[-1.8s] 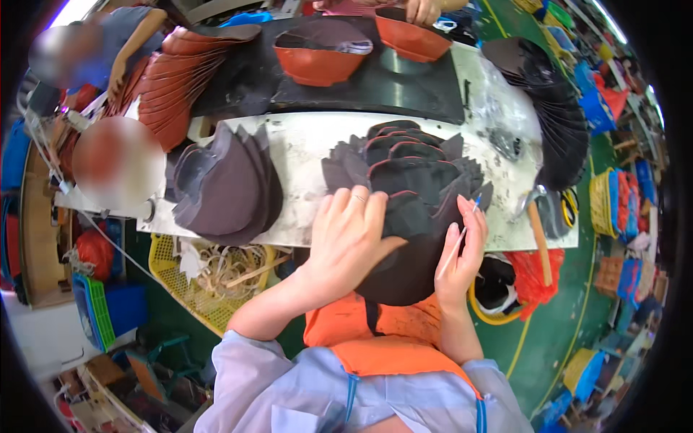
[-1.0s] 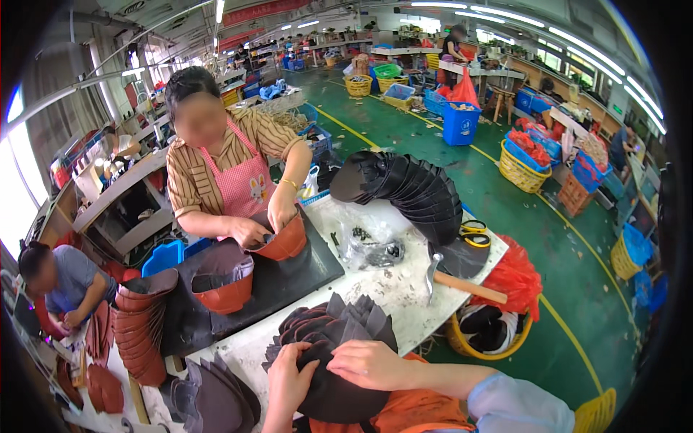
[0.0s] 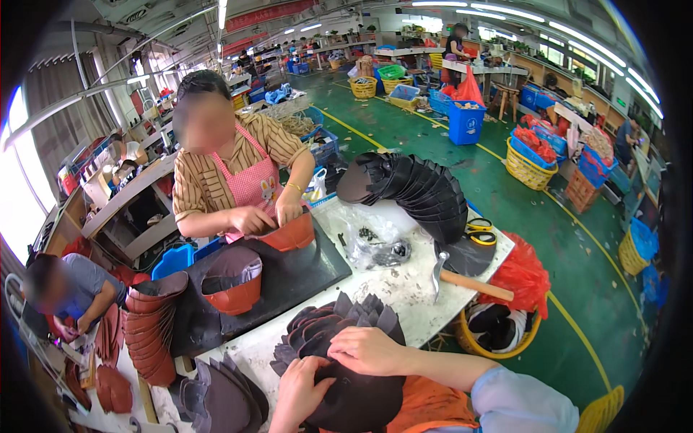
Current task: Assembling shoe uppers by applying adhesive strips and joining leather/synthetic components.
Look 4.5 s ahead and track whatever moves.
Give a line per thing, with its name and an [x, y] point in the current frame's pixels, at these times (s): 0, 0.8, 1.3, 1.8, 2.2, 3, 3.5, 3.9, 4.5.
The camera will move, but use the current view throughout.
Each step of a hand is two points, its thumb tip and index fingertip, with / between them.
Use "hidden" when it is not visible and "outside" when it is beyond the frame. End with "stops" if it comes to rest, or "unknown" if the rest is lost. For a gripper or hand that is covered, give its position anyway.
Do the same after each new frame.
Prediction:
thin marking pen with blue tip: hidden [377, 315] [378, 334] [382, 326] [355, 323] hidden hidden [396, 301] [357, 338]
stack of dark shoe uppers: [355, 390] [347, 370] [351, 384] [351, 383] [352, 380] [335, 385] [243, 428] [212, 407] [217, 397]
left hand: [333, 380]/[325, 365] [333, 368]/[330, 346] [341, 380]/[341, 364] [340, 376]/[341, 357] [343, 372]/[344, 351] [339, 355]/[336, 339] [255, 400]/[241, 379] [176, 400]/[165, 381] [316, 349]/[307, 321]
right hand: [334, 357]/[333, 351] [362, 316]/[355, 316] [357, 346]/[356, 346] [362, 340]/[360, 340] [341, 328]/[339, 328] [343, 312]/[333, 307] [360, 292]/[351, 295] [377, 300]/[364, 293] [340, 341]/[337, 339]

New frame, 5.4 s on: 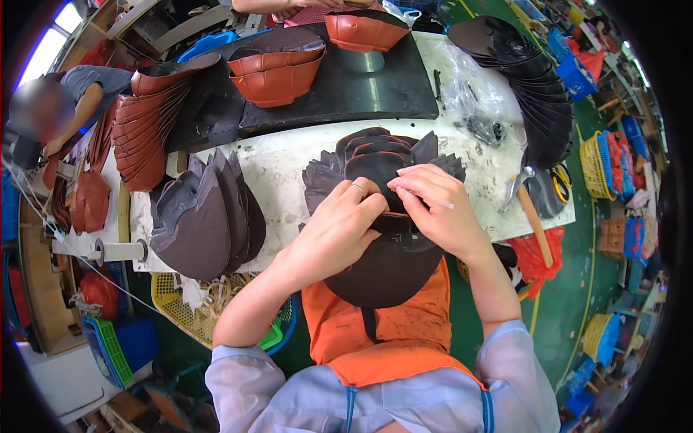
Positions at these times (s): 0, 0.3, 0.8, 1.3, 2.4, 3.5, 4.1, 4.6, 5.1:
thin marking pen with blue tip: [431, 197] [433, 193] [460, 176] [441, 200] [427, 164] [444, 192] [440, 217] [445, 208] [439, 192]
stack of dark shoe uppers: [384, 247] [384, 247] [386, 238] [383, 252] [384, 240] [202, 213] stops
stack of dark shoe uppers: hidden hidden hidden hidden hidden [378, 206] [387, 228] [387, 228] [387, 249]
left hand: [373, 234]/[380, 213] [372, 233]/[379, 210] [378, 210]/[388, 187] [369, 241]/[383, 220] [374, 222]/[388, 195] [319, 172]/[310, 130] [382, 187]/[381, 165] [381, 187]/[380, 165] [380, 223]/[381, 201]
right hand: [405, 187]/[400, 183] [405, 187]/[401, 183] [435, 167]/[425, 163] [413, 200]/[413, 197] [404, 164]/[402, 163] [424, 172]/[416, 159] [416, 207]/[413, 202] [422, 202]/[417, 198] [418, 189]/[411, 185]

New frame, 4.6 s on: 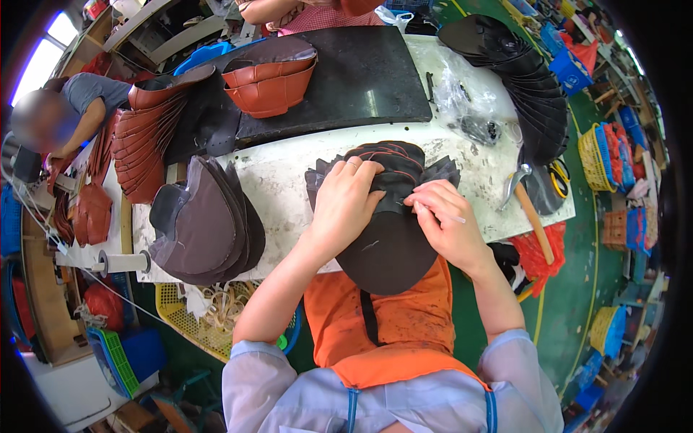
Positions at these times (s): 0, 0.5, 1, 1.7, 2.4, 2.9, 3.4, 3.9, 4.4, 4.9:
thin marking pen with blue tip: [442, 210] [436, 195] [439, 190] [453, 182] [411, 210] [412, 199] hidden hidden hidden [418, 221]
stack of dark shoe uppers: [387, 233] [387, 254] [387, 254] [383, 250] [380, 267] [382, 262] [399, 238] [202, 226] stops
stack of dark shoe uppers: hidden hidden hidden hidden hidden hidden hidden [395, 195] [394, 202] [365, 217]
left hand: [378, 192]/[377, 170] [378, 228]/[378, 206] [376, 226]/[376, 203] [368, 214]/[371, 194] [366, 263]/[373, 246] [368, 259]/[375, 240] [376, 234]/[380, 218] [164, 213]/[155, 191] [180, 327]/[175, 327] [333, 218]/[321, 183]
right hand: [419, 205]/[414, 202] [414, 192]/[407, 189] [428, 186]/[419, 186] [431, 175]/[419, 171] [388, 212]/[385, 208] [401, 202]/[395, 201] [438, 163]/[422, 152] [440, 148]/[424, 140] [438, 172]/[424, 161] [405, 205]/[393, 195]

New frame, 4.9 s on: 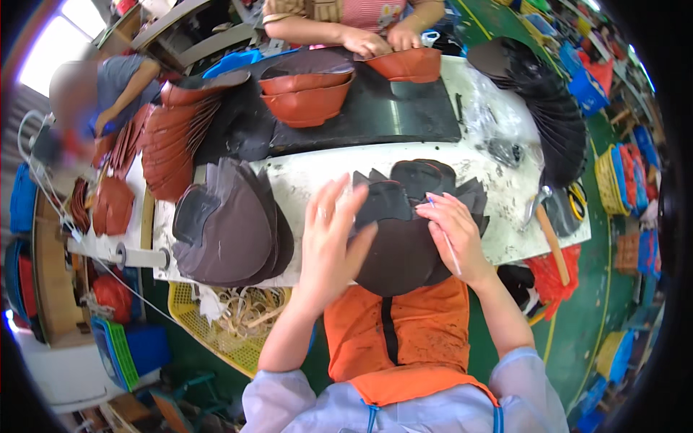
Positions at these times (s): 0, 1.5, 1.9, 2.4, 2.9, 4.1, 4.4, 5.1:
thin marking pen with blue tip: [446, 238] [469, 249] [448, 232] [439, 231] [468, 214] [461, 218] [459, 205] [440, 218]
stack of dark shoe uppers: [395, 233] [393, 241] [400, 247] [398, 250] [404, 264] [399, 266] [400, 268] [400, 276]
left hand: [365, 232]/[356, 197] [372, 255]/[334, 224] [384, 218]/[385, 189] [383, 217]/[386, 188] [388, 244]/[394, 216] [381, 241]/[387, 218] [387, 248]/[397, 220] [394, 265]/[404, 240]
right hand: [434, 223]/[424, 212] [451, 232]/[471, 198] [425, 227]/[422, 215] [414, 228]/[418, 222] [446, 203]/[440, 201] [441, 206]/[433, 203] [444, 200]/[434, 196] [417, 216]/[414, 212]

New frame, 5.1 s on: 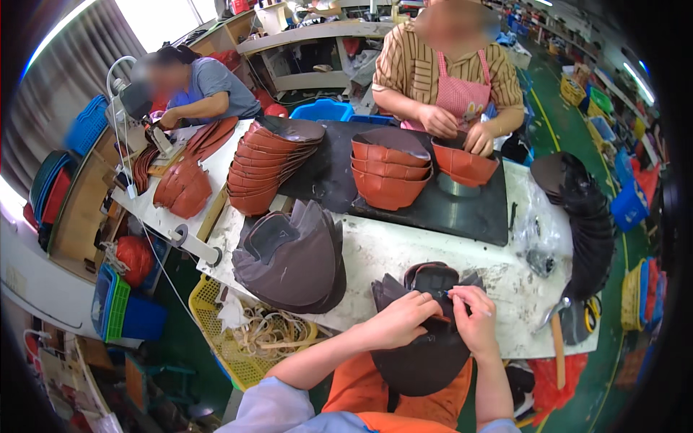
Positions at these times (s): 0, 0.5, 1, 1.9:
thin marking pen with blue tip: [472, 304] [502, 303] [496, 302] [485, 300]
stack of dark shoe uppers: [422, 344] [433, 322] [413, 337] [293, 257]
left hand: [422, 332]/[438, 314] [431, 294]/[438, 281] [424, 341]/[421, 326] [445, 278]/[446, 244]
right hand: [455, 298]/[453, 294] [493, 290]/[487, 279] [522, 284]/[512, 265] [482, 297]/[475, 285]

